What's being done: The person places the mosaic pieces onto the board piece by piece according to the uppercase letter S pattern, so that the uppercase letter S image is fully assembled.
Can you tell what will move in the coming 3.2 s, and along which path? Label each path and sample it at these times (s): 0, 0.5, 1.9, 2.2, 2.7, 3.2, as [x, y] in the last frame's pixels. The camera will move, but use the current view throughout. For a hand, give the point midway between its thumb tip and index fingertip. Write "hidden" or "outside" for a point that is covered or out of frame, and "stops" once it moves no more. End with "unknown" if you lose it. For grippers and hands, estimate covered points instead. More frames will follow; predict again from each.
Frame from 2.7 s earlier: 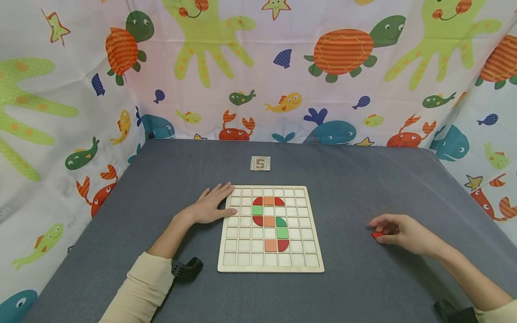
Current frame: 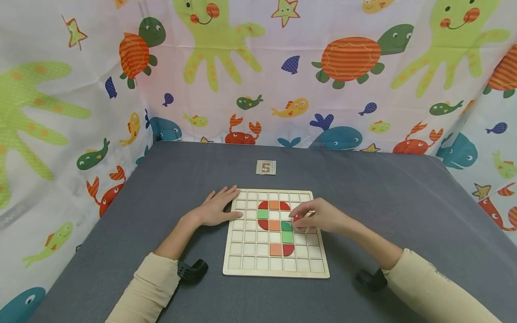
red quarter-circle mosaic piece: [296, 219] [279, 224] [262, 246] [263, 249] stops
right hand: [294, 221] [281, 226] [258, 246] stops

